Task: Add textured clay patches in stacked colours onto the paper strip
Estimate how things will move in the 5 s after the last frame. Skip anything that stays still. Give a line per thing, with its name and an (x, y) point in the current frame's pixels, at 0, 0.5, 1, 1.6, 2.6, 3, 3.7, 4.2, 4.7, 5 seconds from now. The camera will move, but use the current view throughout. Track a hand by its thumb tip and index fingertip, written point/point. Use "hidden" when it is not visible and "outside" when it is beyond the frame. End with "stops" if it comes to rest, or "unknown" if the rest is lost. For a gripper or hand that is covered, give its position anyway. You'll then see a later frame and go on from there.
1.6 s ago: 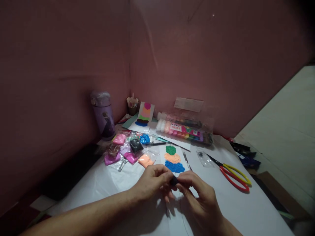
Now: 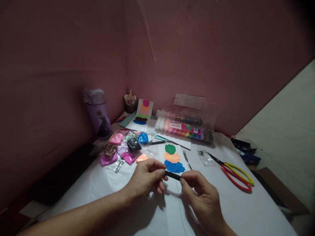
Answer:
piece of black clay: (173, 176) (173, 179) (176, 184) (172, 172) (174, 181) (174, 185) (173, 181) (175, 183) (173, 174) (175, 180)
left hand: (169, 170)/(166, 170) (176, 179)/(171, 173) (177, 180)/(174, 182) (170, 166)/(167, 171) (176, 182)/(173, 181) (173, 184)/(171, 182) (177, 182)/(175, 178) (173, 183)/(169, 181) (171, 174)/(169, 167) (175, 181)/(173, 179)
right hand: (182, 179)/(182, 180) (177, 189)/(175, 181) (177, 189)/(174, 188) (181, 177)/(182, 178) (175, 185)/(174, 185) (178, 186)/(182, 192) (177, 186)/(175, 181) (178, 182)/(180, 185) (177, 179)/(177, 173) (174, 184)/(173, 178)

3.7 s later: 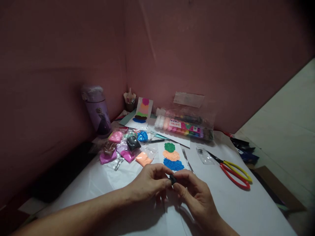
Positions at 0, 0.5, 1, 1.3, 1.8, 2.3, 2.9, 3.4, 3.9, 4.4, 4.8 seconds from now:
piece of black clay: (172, 179) (174, 180) (173, 172) (174, 178) (175, 190) (174, 178) (173, 183) (174, 185) (174, 174) (175, 179) (173, 183)
left hand: (176, 180)/(174, 176) (172, 181)/(168, 179) (171, 172)/(169, 165) (174, 179)/(172, 177) (176, 193)/(170, 187) (170, 176)/(167, 175) (178, 187)/(172, 183) (176, 185)/(170, 183) (170, 172)/(168, 170) (177, 181)/(175, 180) (177, 185)/(172, 180)
right hand: (177, 183)/(175, 179) (177, 180)/(179, 183) (176, 177)/(176, 171) (173, 181)/(172, 176) (176, 199)/(172, 195) (182, 180)/(184, 184) (174, 190)/(171, 183) (176, 187)/(178, 190) (182, 171)/(183, 173) (175, 183)/(174, 177) (175, 186)/(174, 187)

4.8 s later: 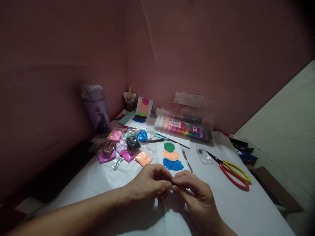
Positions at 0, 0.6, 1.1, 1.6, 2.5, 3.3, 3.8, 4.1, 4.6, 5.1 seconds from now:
piece of black clay: (172, 183) (174, 171) (175, 175) (174, 181) (174, 170) (173, 179) (173, 177) (175, 180) (172, 182) (172, 177)
left hand: (177, 185)/(171, 180) (168, 169)/(165, 166) (175, 178)/(171, 174) (175, 178)/(172, 183) (167, 168)/(165, 167) (177, 178)/(172, 180) (173, 174)/(172, 166) (175, 179)/(175, 177) (175, 185)/(170, 183) (172, 173)/(171, 170)
right hand: (175, 186)/(174, 187) (183, 171)/(184, 172) (175, 181)/(173, 175) (175, 187)/(171, 183) (183, 170)/(183, 170) (176, 181)/(176, 182) (180, 174)/(179, 176) (176, 186)/(173, 180) (175, 185)/(175, 186) (178, 174)/(181, 175)

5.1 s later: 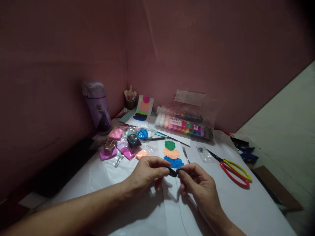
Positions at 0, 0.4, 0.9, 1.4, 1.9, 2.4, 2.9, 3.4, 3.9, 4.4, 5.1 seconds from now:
piece of black clay: (173, 173) (175, 176) (175, 172) (175, 174) (172, 168) (173, 175) (175, 172) (176, 177) (174, 177) (174, 174) (172, 180)
left hand: (172, 170)/(171, 167) (175, 177)/(175, 174) (174, 168)/(168, 171) (172, 166)/(172, 165) (171, 165)/(168, 168) (177, 175)/(173, 174) (172, 168)/(168, 169) (178, 174)/(178, 172) (177, 176)/(171, 176) (174, 172)/(172, 168) (177, 181)/(171, 180)
right hand: (178, 170)/(181, 172) (177, 177)/(174, 174) (179, 172)/(184, 176) (180, 170)/(178, 170) (178, 170)/(178, 171) (174, 181)/(172, 173) (179, 172)/(184, 176) (178, 172)/(174, 171) (174, 180)/(174, 180) (178, 168)/(178, 173) (175, 184)/(173, 185)

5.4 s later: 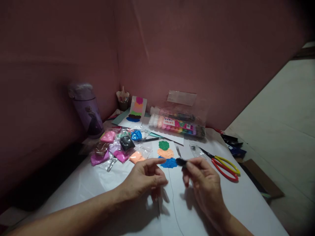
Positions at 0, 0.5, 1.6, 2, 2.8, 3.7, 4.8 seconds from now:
piece of black clay: (181, 162) (184, 158) (185, 160) (179, 162) (167, 177) (168, 170) (168, 165)
left hand: (170, 179)/(168, 167) (166, 192)/(172, 191) (165, 191)/(171, 190) (166, 177)/(167, 177) (169, 176)/(165, 178) (164, 171)/(163, 170) (162, 165)/(162, 162)
right hand: (187, 163)/(188, 165) (187, 156)/(189, 161) (188, 159)/(189, 164) (185, 158)/(186, 163) (167, 180)/(167, 177) (175, 165)/(176, 169) (176, 166)/(178, 167)

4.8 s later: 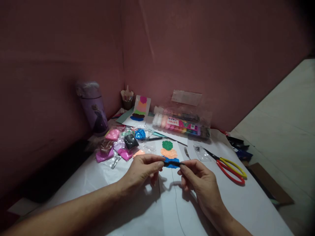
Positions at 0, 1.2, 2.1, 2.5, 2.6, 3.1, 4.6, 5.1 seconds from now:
piece of black clay: (172, 163) (171, 162) (170, 173) (170, 175) (171, 172) (171, 174) (169, 179) (169, 178)
left hand: (166, 163)/(166, 161) (163, 161)/(161, 165) (172, 175)/(171, 173) (172, 174)/(166, 176) (169, 169)/(163, 172) (172, 174)/(171, 169) (169, 171)/(167, 172) (171, 172)/(167, 172)
right hand: (181, 164)/(182, 166) (180, 162)/(182, 167) (171, 175)/(169, 172) (173, 177)/(174, 180) (176, 172)/(180, 176) (174, 171)/(172, 172) (173, 173)/(172, 175) (169, 183)/(168, 174)

